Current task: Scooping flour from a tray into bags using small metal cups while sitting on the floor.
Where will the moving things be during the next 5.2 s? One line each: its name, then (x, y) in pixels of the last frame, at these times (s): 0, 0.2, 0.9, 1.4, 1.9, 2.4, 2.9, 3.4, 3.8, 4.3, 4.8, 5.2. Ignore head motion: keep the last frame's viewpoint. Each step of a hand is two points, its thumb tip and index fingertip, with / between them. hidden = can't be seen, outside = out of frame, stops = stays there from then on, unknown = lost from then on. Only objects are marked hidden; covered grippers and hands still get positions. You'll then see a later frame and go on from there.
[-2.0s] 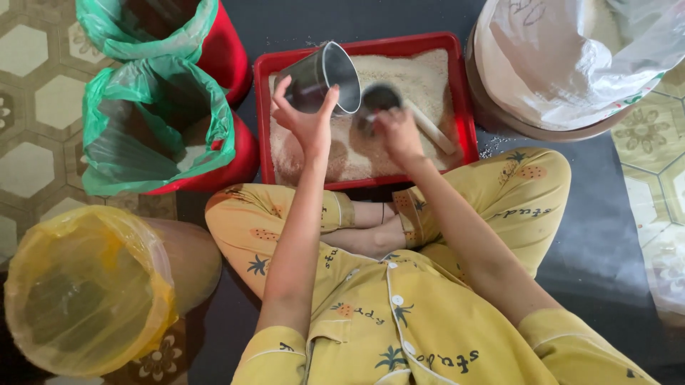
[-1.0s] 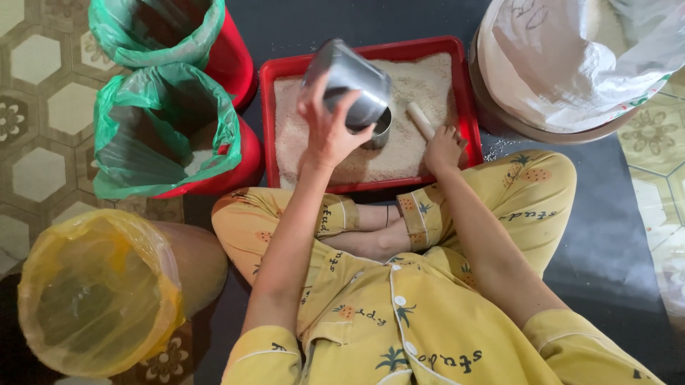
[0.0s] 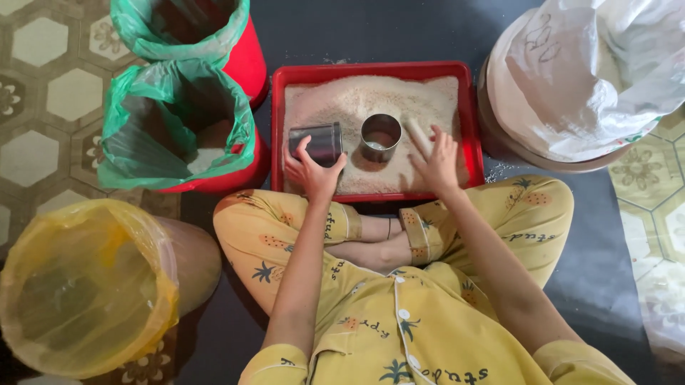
large dark metal cup: (316, 144) (315, 144) (318, 144) (321, 150) (318, 144) (314, 138) (367, 136) (336, 105) (340, 102) (370, 104) (355, 89) (314, 147)
small steel cup: (380, 137) (381, 136) (306, 76) (203, 68) (385, 102) (417, 133) (413, 146) (400, 121) (377, 141) (385, 146) stops
white leveling stick: (422, 141) (448, 151) (448, 151) (448, 151) (448, 151) (448, 151) (448, 151) (448, 151) (448, 151) (448, 151) (435, 147) (407, 130)
left hand: (345, 157)/(309, 137) (345, 157)/(309, 137) (350, 158)/(312, 138) (352, 158)/(315, 139) (350, 157)/(312, 138) (342, 150)/(306, 134) (394, 150)/(359, 126) (351, 109)/(301, 102) (373, 121)/(331, 90) (389, 138)/(371, 95) (387, 117)/(344, 78) (342, 156)/(307, 139)
right hand: (410, 158)/(430, 126) (368, 160)/(405, 119) (327, 100)/(297, 44) (211, 69)/(158, 76) (375, 124)/(396, 75) (427, 137)/(431, 143) (426, 142)/(425, 149) (398, 140)/(399, 141) (374, 162)/(380, 159) (383, 163)/(391, 151) (433, 159)/(443, 153) (410, 145)/(416, 130)

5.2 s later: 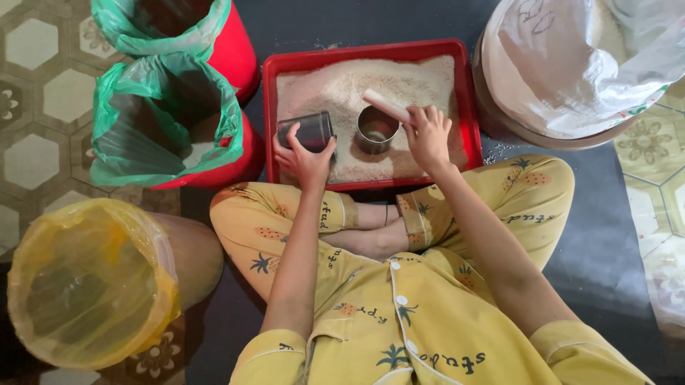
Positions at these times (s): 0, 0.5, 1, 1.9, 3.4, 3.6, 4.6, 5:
large dark metal cup: (305, 133) (307, 131) (309, 133) (311, 139) (297, 119) (309, 122) (320, 123) (323, 125)
small steel cup: (377, 129) (377, 129) (381, 126) (203, 41) (383, 123) (394, 118) (410, 123) (410, 123)
white leveling stick: (392, 108) (398, 125) (435, 126) stops
left hand: (334, 141)/(298, 125) (338, 140)/(301, 123) (340, 140)/(302, 122) (345, 138)/(301, 125) (327, 127)/(291, 111) (338, 127)/(301, 114) (351, 133)/(314, 117) (351, 140)/(316, 120)
right hand: (403, 126)/(409, 111) (411, 141)/(414, 129) (368, 145)/(401, 111) (199, 70)/(165, 63) (379, 141)/(398, 121) (389, 140)/(410, 116) (387, 170)/(385, 167) (387, 171)/(386, 169)

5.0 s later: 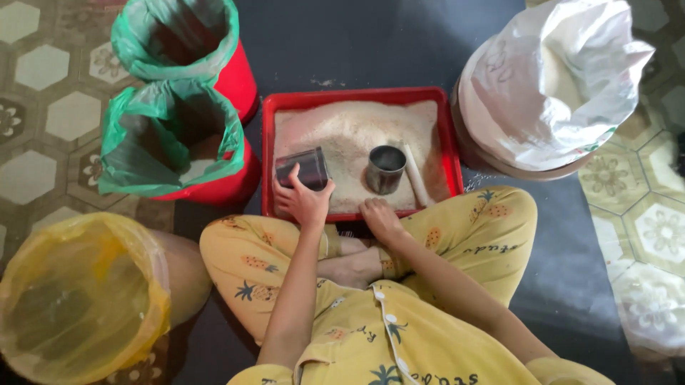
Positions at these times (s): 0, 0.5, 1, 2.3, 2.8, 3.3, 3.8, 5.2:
large dark metal cup: (302, 170) (299, 173) (303, 169) (322, 155) (331, 142) (317, 127) (348, 129) (302, 171)
small steel cup: (385, 169) (382, 168) (376, 161) (385, 158) (390, 148) (359, 156) (365, 164) (365, 164)
white leveling stick: (415, 174) (415, 174) (415, 174) (415, 174) (415, 174) (415, 174) (407, 152) (359, 162)
left hand: (329, 183)/(296, 165) (328, 183)/(293, 167) (330, 181)/(297, 164) (352, 162)/(319, 145) (334, 139)/(304, 139) (346, 145)/(310, 117) (364, 164)/(352, 124) (333, 182)/(296, 160)
right hand: (365, 211)/(364, 209) (399, 162)/(402, 169) (366, 175)/(389, 148) (395, 159)/(397, 161) (407, 146)/(405, 153) (364, 176)/(359, 173) (390, 167)/(394, 150) (374, 169)/(373, 160)

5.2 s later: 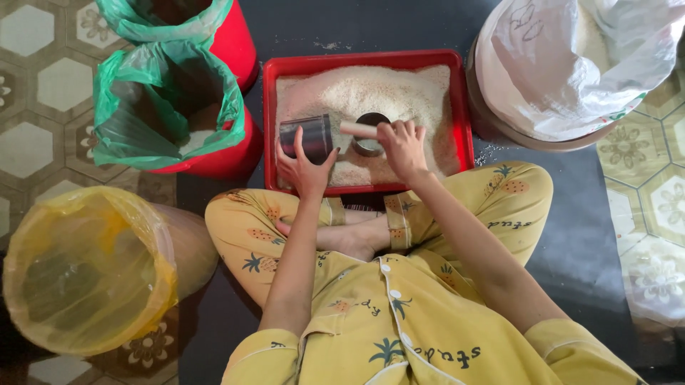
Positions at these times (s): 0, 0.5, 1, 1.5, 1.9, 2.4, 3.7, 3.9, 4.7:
large dark metal cup: (306, 138) (305, 137) (305, 139) (303, 138) (304, 147) (304, 144) (351, 130) (350, 124) (344, 100)
small steel cup: (371, 134) (371, 134) (369, 128) (296, 77) (201, 67) (198, 73) (400, 141) (402, 134) (373, 140)
white leveling stick: (366, 130) (420, 122) (428, 133) stops
left hand: (338, 151)/(300, 126) (337, 151)/(299, 127) (337, 152)/(299, 128) (336, 151)/(298, 131) (335, 151)/(302, 137) (335, 151)/(299, 132) (379, 140)/(346, 119) (363, 124)/(325, 115) (372, 130)/(343, 86)
right hand: (381, 139)/(381, 129) (420, 141)/(429, 133) (354, 145)/(391, 109) (306, 108)/(309, 46) (195, 69)/(164, 55) (210, 79)/(173, 55) (412, 140)/(417, 149) (420, 139)/(410, 146) (366, 158)/(375, 152)

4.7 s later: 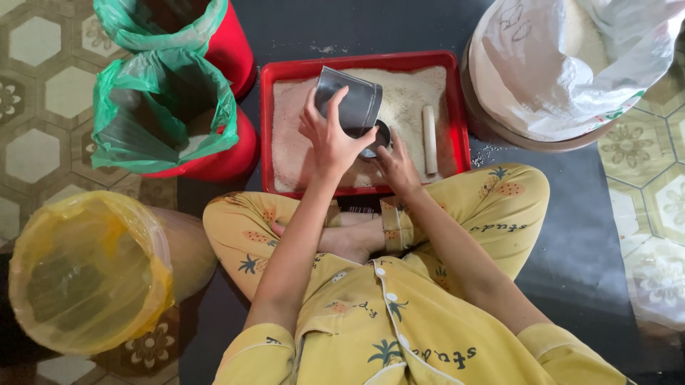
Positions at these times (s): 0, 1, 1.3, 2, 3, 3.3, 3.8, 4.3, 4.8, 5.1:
large dark metal cup: (348, 101) (352, 91) (322, 106) (315, 140) (315, 143) (314, 144) (307, 160) (315, 146) (312, 135) (326, 124)
small steel cup: (376, 140) (372, 138) (372, 138) (372, 138) (369, 95) (227, 68) (177, 68) (292, 84) (391, 138) (417, 138)
white leveling stick: (429, 140) (430, 135) (408, 110) (414, 121) (412, 133) stops
left hand: (376, 130)/(347, 87) (375, 129)/(360, 83) (352, 121)/(312, 94) (343, 152)/(309, 132) (345, 155)/(310, 135) (345, 153)/(310, 135) (350, 155)/(311, 140) (345, 156)/(311, 136) (341, 147)/(309, 127) (352, 145)/(334, 120)
right hand: (371, 159)/(380, 152) (428, 152)/(440, 148) (408, 136)/(420, 123) (423, 139)/(430, 125) (350, 108)/(398, 72) (263, 97)/(233, 47) (236, 86)/(176, 112) (303, 117)/(296, 75) (406, 130)/(410, 140) (430, 134)/(430, 147)

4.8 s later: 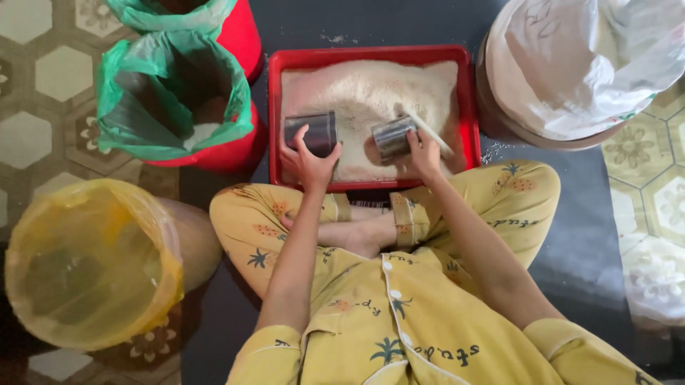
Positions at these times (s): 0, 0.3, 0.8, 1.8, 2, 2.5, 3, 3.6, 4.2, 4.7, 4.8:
large dark metal cup: (310, 134) (325, 123) (330, 117) (324, 102) (326, 106) (346, 88) (326, 84) (326, 135) (325, 142) (327, 129) (328, 130)
small steel cup: (394, 139) (421, 139) (430, 131) (395, 105) (378, 128) (391, 130) (391, 130) (391, 130) (391, 130) (387, 133) (383, 132)
white leveling stick: (426, 130) (426, 130) (426, 130) (426, 130) (426, 130) (431, 124) (424, 126) (378, 133) (405, 149) (428, 140) (428, 140)
left hand: (340, 147)/(307, 126) (352, 145)/(334, 119) (353, 140)/(345, 113) (320, 99)/(288, 104) (340, 107)/(297, 101) (378, 116)/(348, 83) (360, 107)/(327, 79) (321, 129)/(297, 136) (316, 141)/(294, 144) (355, 144)/(327, 117) (354, 146)/(326, 117)
right hand: (407, 129)/(411, 139) (432, 133)/(431, 146) (434, 130)/(433, 137) (372, 125)/(379, 130) (364, 149)/(367, 148) (426, 142)/(439, 130) (426, 145)/(436, 133) (387, 150)/(390, 135) (413, 166)/(419, 151) (377, 159)/(380, 137) (377, 152)/(385, 144)

